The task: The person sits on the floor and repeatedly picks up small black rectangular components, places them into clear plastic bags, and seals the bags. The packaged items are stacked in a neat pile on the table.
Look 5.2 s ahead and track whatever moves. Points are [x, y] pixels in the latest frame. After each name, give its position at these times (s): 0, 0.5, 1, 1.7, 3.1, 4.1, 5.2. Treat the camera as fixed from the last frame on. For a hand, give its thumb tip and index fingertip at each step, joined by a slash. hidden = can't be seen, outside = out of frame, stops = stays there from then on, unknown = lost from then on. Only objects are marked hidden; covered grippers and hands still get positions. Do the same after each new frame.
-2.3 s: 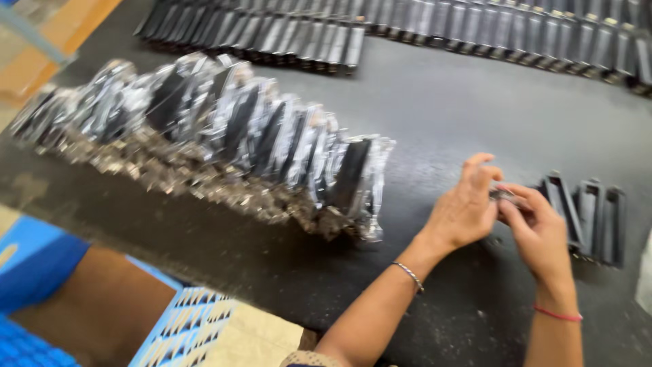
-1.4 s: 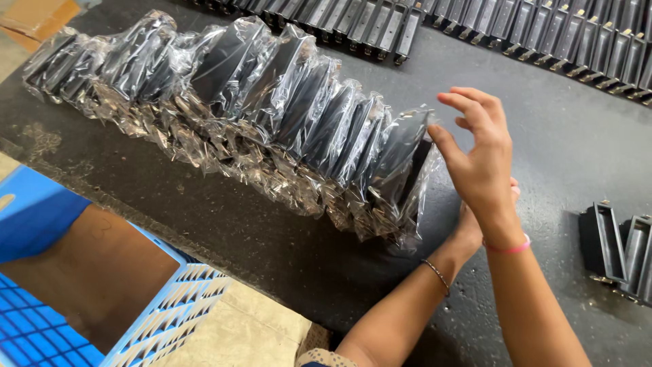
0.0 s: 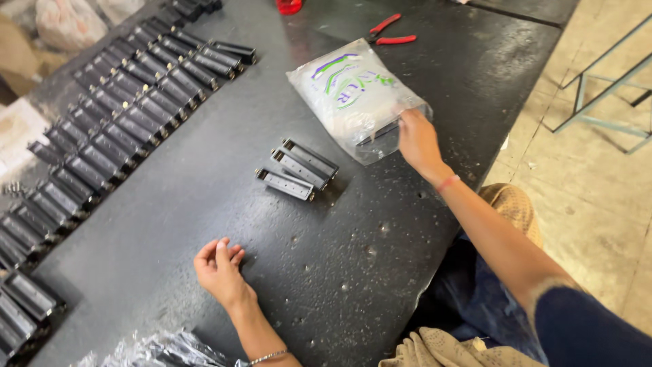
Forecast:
small clear plastic bag: hidden hidden hidden hidden hidden [445, 155] [271, 164]
left hand: [222, 243]/[215, 242] [221, 241]/[217, 240] [224, 238]/[221, 238] [226, 237]/[223, 235] [370, 134]/[366, 110] [381, 131]/[376, 105] [248, 210]/[259, 201]
right hand: [399, 119]/[392, 107] [371, 105]/[361, 105] [363, 108]/[356, 106] [367, 93]/[366, 91] [371, 108]/[370, 106] [423, 103]/[416, 109] [271, 126]/[269, 134]

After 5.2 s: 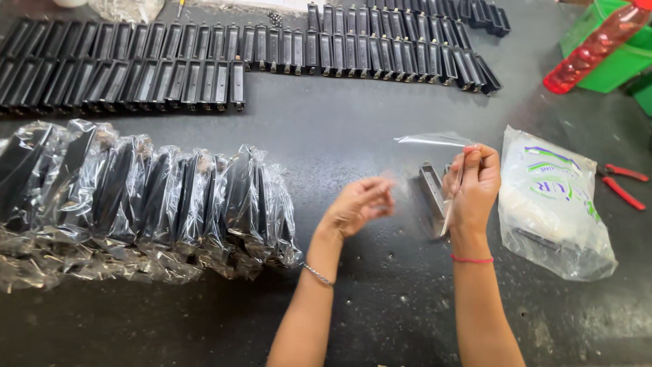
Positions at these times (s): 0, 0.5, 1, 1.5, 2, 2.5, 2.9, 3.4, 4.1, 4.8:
small clear plastic bag: [440, 173] [379, 224] [389, 246] [380, 243] [357, 239] [382, 241] [390, 251] [385, 250] [383, 255] [377, 252]
left hand: [386, 181]/[393, 183] [376, 185]/[377, 184] [374, 195]/[371, 192] [365, 180]/[365, 185] [356, 177]/[356, 179] [367, 178]/[365, 193] [381, 191]/[378, 192] [371, 184]/[369, 199] [372, 182]/[374, 189] [358, 182]/[359, 189]
right hand: [475, 153]/[466, 155] [442, 171]/[439, 160] [404, 194]/[405, 190] [403, 183]/[402, 191] [382, 200]/[380, 204] [407, 180]/[406, 197] [391, 198]/[391, 198] [387, 191]/[388, 198] [395, 187]/[388, 193] [399, 207]/[393, 224]

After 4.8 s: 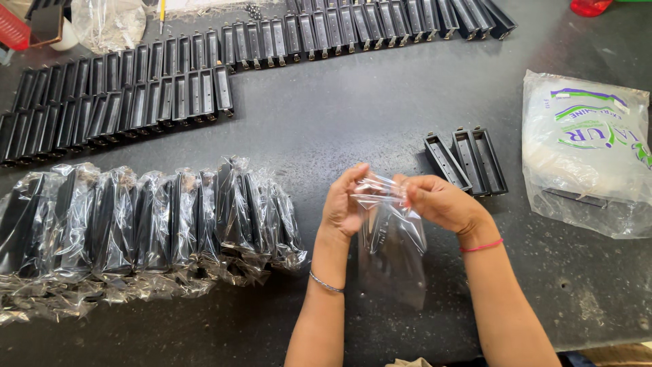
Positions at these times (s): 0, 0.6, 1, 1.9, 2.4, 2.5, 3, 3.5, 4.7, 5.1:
black rectangular component: [447, 164] [447, 164] [447, 164] [447, 164] [447, 164] [447, 164] [447, 164] [447, 164] [389, 186] [383, 180]
small clear plastic bag: [391, 236] [375, 238] [402, 195] [466, 159] [434, 163] [415, 170] [353, 168] [340, 170] [350, 171] [357, 169]
left hand: [362, 167]/[365, 174] [352, 161]/[349, 174] [414, 192]/[420, 194] [455, 213]/[444, 229] [390, 173]/[400, 178] [356, 160]/[369, 160] [332, 157]/[306, 143] [370, 182]/[368, 153] [389, 175]/[386, 152] [398, 176]/[391, 154]
right hand: [407, 186]/[404, 205] [395, 200]/[378, 205] [437, 185]/[433, 173] [459, 143]/[455, 131] [399, 175]/[425, 121] [382, 192]/[399, 137] [369, 217]/[378, 158] [390, 195]/[389, 167] [399, 180]/[393, 171] [399, 182]/[394, 176]

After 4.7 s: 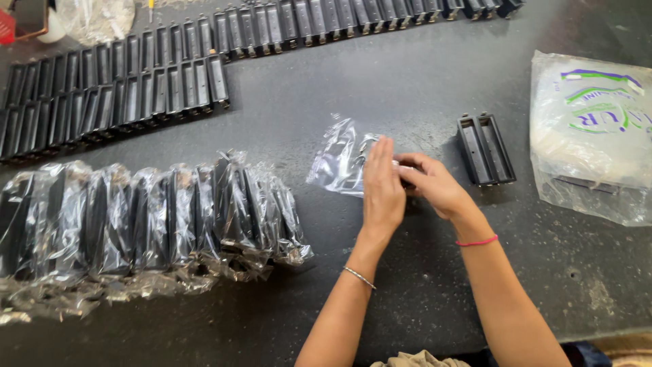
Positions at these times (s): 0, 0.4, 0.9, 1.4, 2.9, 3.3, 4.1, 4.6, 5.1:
black rectangular component: [392, 175] [386, 169] [381, 166] [364, 158] [396, 204] [396, 204] [393, 193] [403, 169] [389, 190]
small clear plastic bag: [351, 161] [358, 158] [363, 154] [363, 157] [392, 204] [397, 205] [393, 193] [402, 163] [388, 190]
left hand: [392, 164]/[388, 140] [401, 165]/[393, 142] [406, 167]/[399, 144] [416, 166]/[409, 142] [366, 164]/[342, 159] [380, 170]/[368, 167] [375, 148]/[378, 151] [392, 177]/[371, 153] [381, 161]/[373, 161]
right hand: [402, 169]/[396, 160] [402, 171]/[397, 165] [403, 169]/[402, 165] [401, 165]/[387, 166] [420, 157]/[421, 154] [411, 168]/[415, 167] [401, 172]/[395, 163] [423, 153]/[416, 144] [401, 174]/[393, 162]

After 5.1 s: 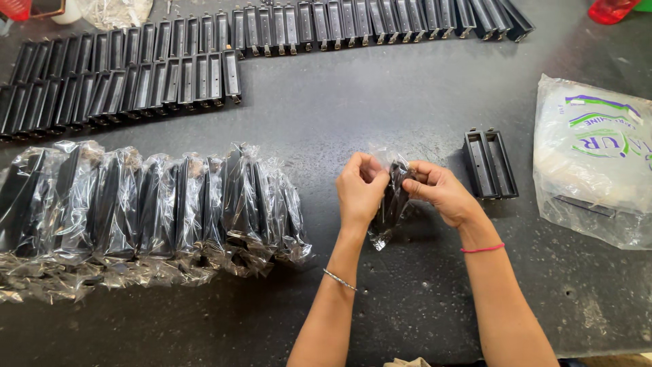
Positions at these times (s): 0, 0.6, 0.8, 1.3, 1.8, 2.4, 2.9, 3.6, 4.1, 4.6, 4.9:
black rectangular component: [393, 197] [395, 205] [393, 211] [384, 195] [392, 186] [403, 186] stops
small clear plastic bag: [391, 197] [394, 200] [393, 206] [386, 193] [397, 181] [410, 179] [411, 180] [408, 182] [406, 184] [412, 183] [410, 180]
left hand: [387, 168]/[378, 167] [399, 178]/[384, 157] [402, 182]/[385, 153] [393, 174]/[381, 162] [399, 175]/[403, 162] [401, 183]/[407, 163] [402, 183]/[412, 164] [402, 185]/[409, 170] [403, 185]/[405, 163] [407, 185]/[413, 167] [403, 182]/[407, 166]
right hand: [405, 183]/[398, 170] [407, 185]/[399, 175] [410, 192]/[398, 176] [421, 165]/[416, 156] [417, 170]/[406, 155] [420, 167]/[410, 155] [425, 161]/[409, 161] [412, 185]/[403, 168] [417, 175]/[405, 167] [419, 172]/[416, 166] [423, 184]/[411, 165]

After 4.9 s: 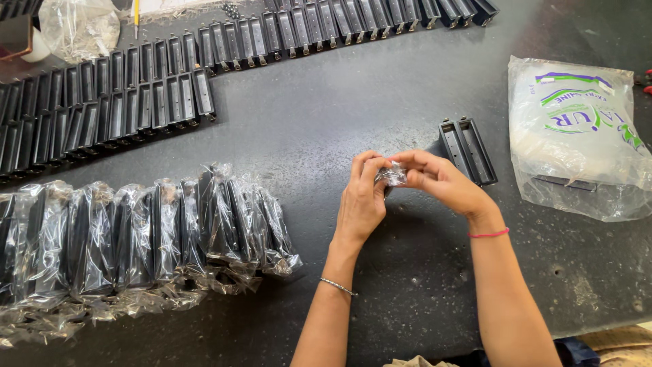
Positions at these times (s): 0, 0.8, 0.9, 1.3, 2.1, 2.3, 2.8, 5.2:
black rectangular component: [386, 182] [391, 183] [391, 184] [391, 184] [392, 173] [401, 160] [284, 141] [226, 168]
small clear plastic bag: [390, 177] [394, 178] [393, 181] [392, 181] [392, 168] [400, 156] [284, 135] [224, 167]
left hand: [385, 180]/[386, 163] [391, 180]/[391, 162] [390, 180]/[392, 162] [387, 179]/[389, 163] [383, 173]/[378, 160] [386, 168]/[372, 148] [289, 164]/[247, 137] unknown
right hand: [404, 180]/[391, 162] [403, 169]/[395, 165] [401, 165]/[394, 164] [396, 160]/[397, 159] [394, 172]/[395, 163] [402, 157]/[406, 151] [400, 140]/[395, 132] [371, 146]/[372, 149]

